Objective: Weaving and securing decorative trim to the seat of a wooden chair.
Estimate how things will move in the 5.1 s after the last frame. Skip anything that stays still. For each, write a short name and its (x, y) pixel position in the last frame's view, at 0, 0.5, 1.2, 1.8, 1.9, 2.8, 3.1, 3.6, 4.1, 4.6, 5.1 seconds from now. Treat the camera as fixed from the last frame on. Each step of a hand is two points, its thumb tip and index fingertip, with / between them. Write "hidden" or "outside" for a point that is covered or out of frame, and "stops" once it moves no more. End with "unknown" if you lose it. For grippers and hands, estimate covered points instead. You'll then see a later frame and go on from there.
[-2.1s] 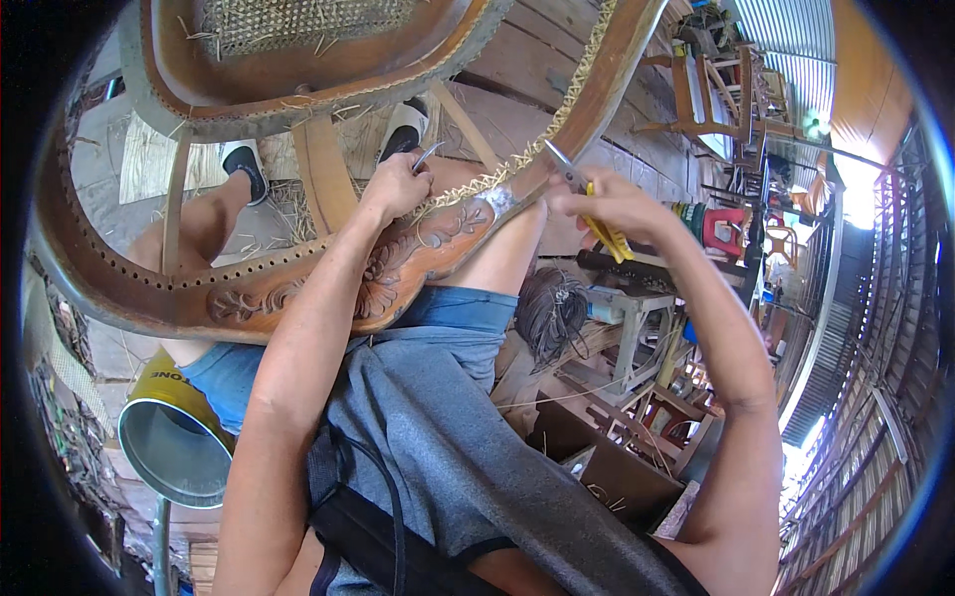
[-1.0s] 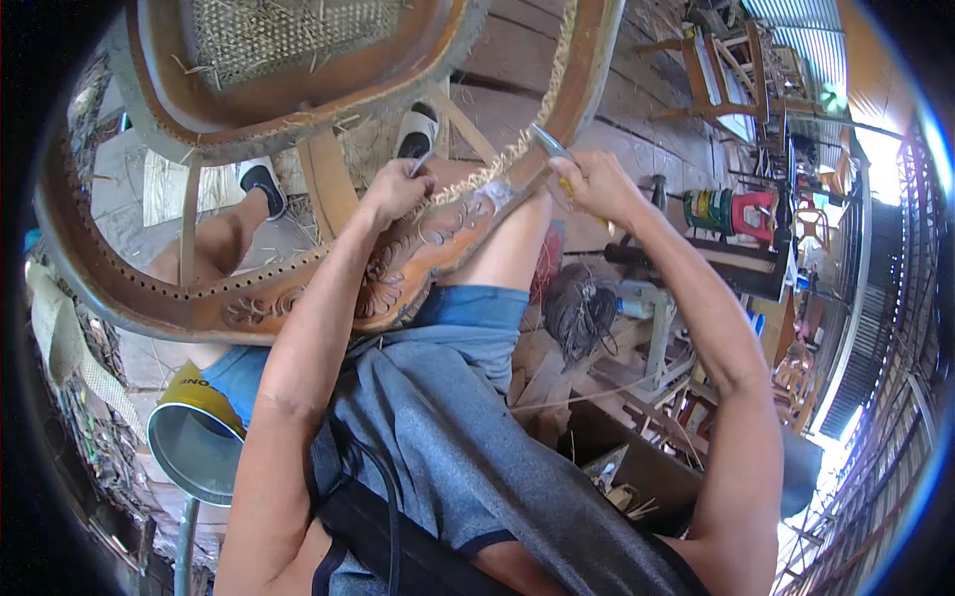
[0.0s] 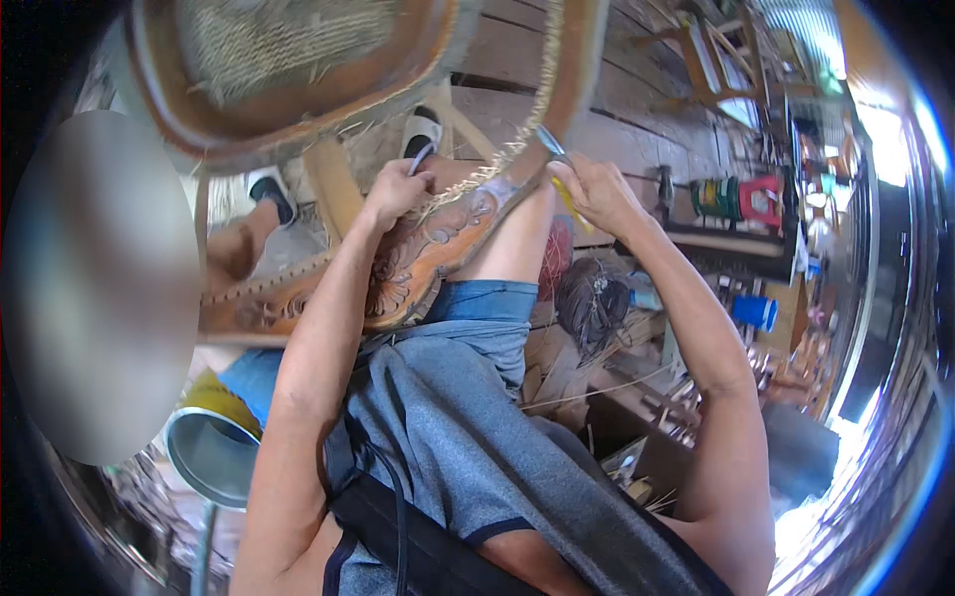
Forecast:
carved wooden chair with cane seat: (321, 131) (315, 151) (318, 174) (312, 147) (312, 144) (305, 148) (304, 148) (311, 151) (307, 151) (311, 144) (315, 133)
yellow-handled pliers: (564, 179) (634, 432) hidden hidden hidden hidden hidden hidden hidden hidden hidden
small metal knife: (418, 159) (369, 116) (432, 197) (513, 211) (501, 204) (455, 199) (466, 194) (486, 187) (458, 193) (579, 186) (555, 213)
left hand: (424, 176)/(426, 185) (403, 116)/(411, 122) (416, 165)/(424, 174) (438, 204)/(430, 192) (433, 206)/(428, 193) (423, 187)/(422, 198) (421, 161)/(436, 170) (414, 219)/(411, 212) (395, 196)/(393, 194) (458, 210)/(435, 199) (480, 167)/(463, 150)
right hand: (552, 168)/(562, 173) (641, 432)/(643, 426) (649, 407)/(650, 403) (512, 227)/(510, 222) (505, 213)/(504, 209) (451, 198)/(489, 194) (452, 185)/(490, 195) (483, 193)/(516, 183) (453, 205)/(487, 200) (554, 190)/(549, 190) (555, 189)/(544, 192)

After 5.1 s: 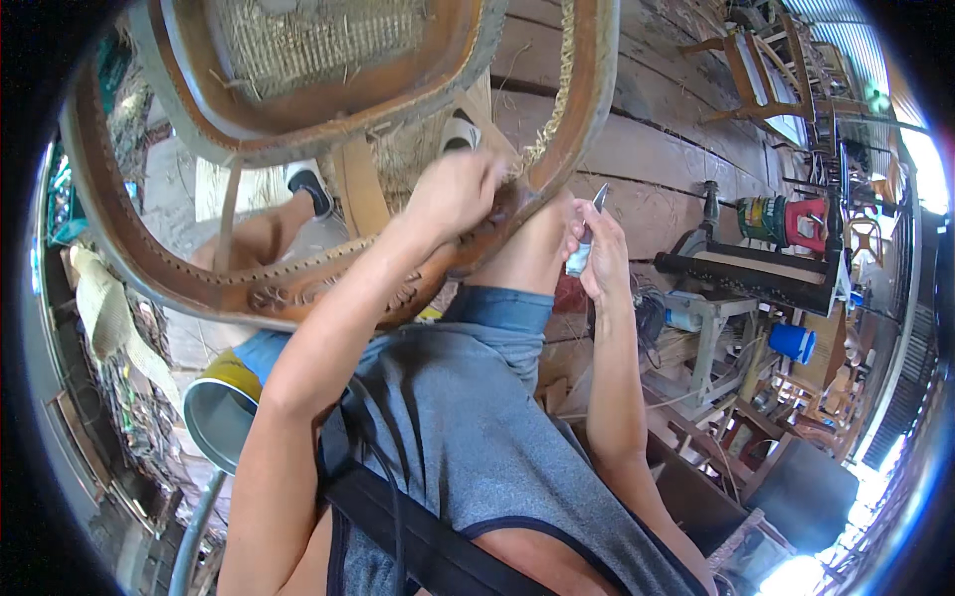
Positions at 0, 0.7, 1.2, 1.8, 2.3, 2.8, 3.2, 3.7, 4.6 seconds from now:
carved wooden chair with cane seat: (343, 131) (335, 145) (291, 117) (305, 15) (298, 27) (303, 28) (299, 31) (277, 47) (284, 39)
small metal knife: (586, 231) (578, 189) (650, 120) (469, 133) outside outside (412, 22) hidden hidden
left hand: (508, 176)/(496, 158) (352, 241)/(312, 246) (146, 114)/(182, 167) unknown
right hand: (588, 205)/(578, 208) (573, 138)/(558, 141) (682, 28)/(642, 53) (451, 87)/(427, 103) outside outside (372, 14)/(372, 24) outside (373, 80)/(392, 84)

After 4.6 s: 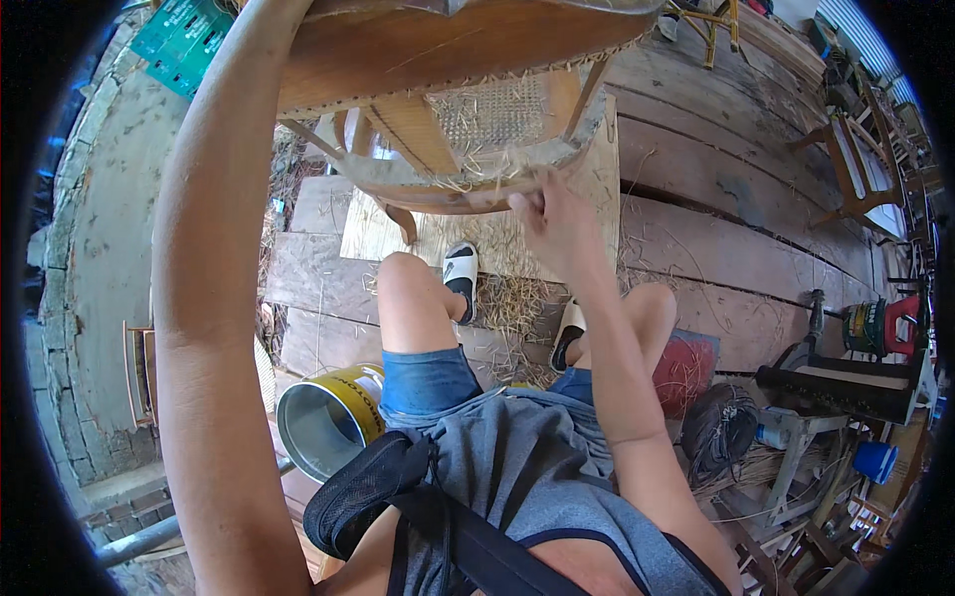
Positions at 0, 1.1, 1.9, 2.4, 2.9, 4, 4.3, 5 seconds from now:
carved wooden chair with cane seat: (445, 131) (455, 122) (447, 113) (448, 109) (451, 110) (464, 106) (454, 114) (484, 102)
left hand: outside outside/(421, 11) outside/(400, 2) (389, 2)/(402, 9) outside/(407, 1) outside/(417, 3) outside outside/(416, 11)
right hand: (515, 184)/(529, 188) (544, 93)/(533, 113) (544, 184)/(542, 195) (545, 96)/(545, 103) (562, 100)/(542, 128) (594, 145)/(563, 163) (586, 106)/(575, 112) (591, 75)/(543, 71)

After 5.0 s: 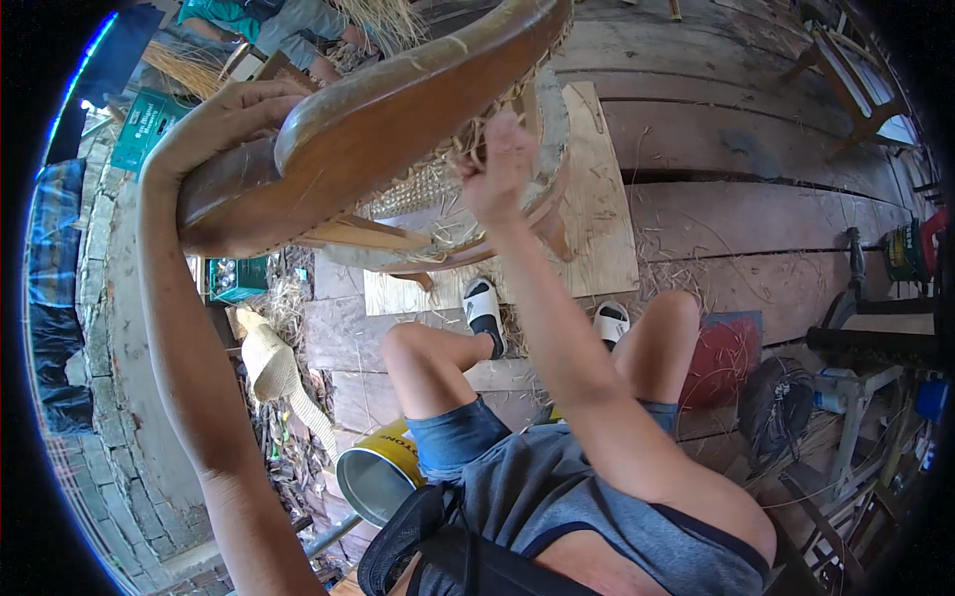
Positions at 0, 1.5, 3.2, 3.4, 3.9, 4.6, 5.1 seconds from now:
carved wooden chair with cane seat: (410, 179) (400, 189) (399, 181) (394, 189) (402, 179) (404, 197) (426, 184)
small metal knife: hidden hidden (494, 145) hidden hidden hidden (555, 97)
right hand: (504, 111)/(455, 124) (489, 202)/(515, 206) (530, 100)/(461, 123) (532, 95)/(510, 139) (514, 83)/(505, 112) (536, 170)/(546, 182) (562, 105)/(552, 96)

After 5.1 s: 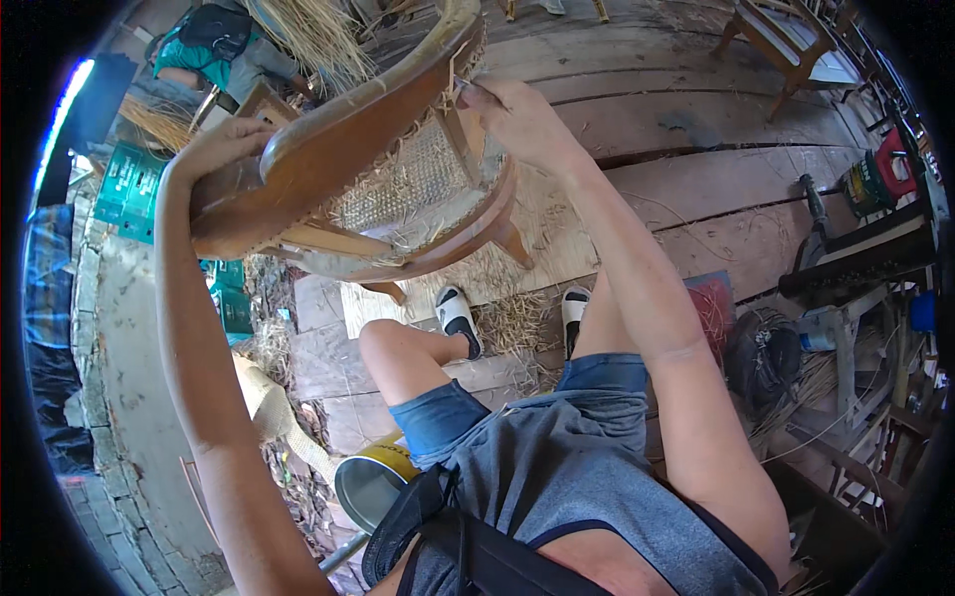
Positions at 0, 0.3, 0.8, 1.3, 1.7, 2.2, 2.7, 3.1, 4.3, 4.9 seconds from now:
carved wooden chair with cane seat: (380, 186) (372, 196) (376, 193) (386, 181) (396, 187) (402, 180) (407, 174) (426, 277) (469, 274) (465, 278)
small metal knife: (469, 95) (468, 98) (583, 188) (577, 119) (429, 80) hidden hidden hidden (481, 266) (478, 260)
left hand: (271, 137)/(282, 141) (266, 147)/(277, 147) (261, 148)/(269, 150) (198, 142)/(215, 147) (216, 107)/(220, 123) unknown
right hand: (473, 99)/(468, 96) (467, 103)/(461, 101) (636, 134)/(605, 160) (545, 124)/(554, 114) (387, 95)/(404, 76) (412, 58)/(434, 70) (361, 7)/outside (530, 250)/(537, 250) (490, 263)/(491, 256) (488, 266)/(498, 265)

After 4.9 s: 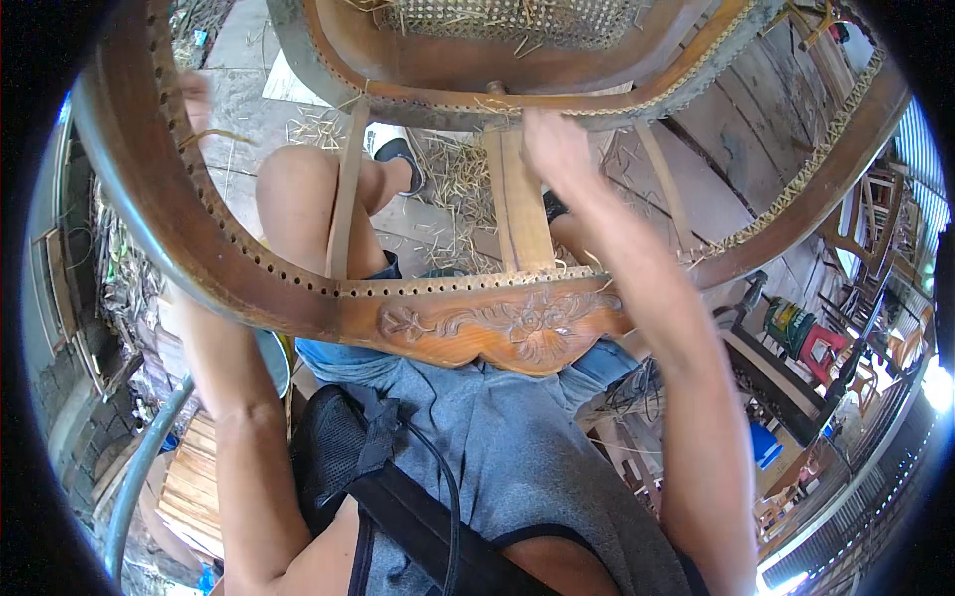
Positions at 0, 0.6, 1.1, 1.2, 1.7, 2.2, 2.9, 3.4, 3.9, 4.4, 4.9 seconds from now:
small metal knife: (547, 117) (541, 104) (557, 123) (556, 121) (556, 120) (556, 119) (574, 116) (580, 106) (570, 115) (566, 115) (563, 108)
left hand: (151, 86)/(172, 63) (370, 54)/(383, 54) (371, 53)/(378, 61) (374, 55)/(379, 63) (377, 58)/(382, 63) (389, 68)/(392, 77) (381, 71)/(387, 78) (395, 72)/(400, 79) (393, 69)/(401, 75) (392, 79)/(397, 84) (396, 79)/(396, 87)
right hand: (547, 130)/(553, 135) (545, 101)/(537, 120) (566, 119)/(568, 118) (568, 122)/(575, 123) (565, 115)/(566, 110) (560, 116)/(555, 113) (585, 125)/(584, 116) (591, 108)/(588, 104) (577, 119)/(580, 115) (568, 108)/(576, 115) (563, 111)/(572, 130)

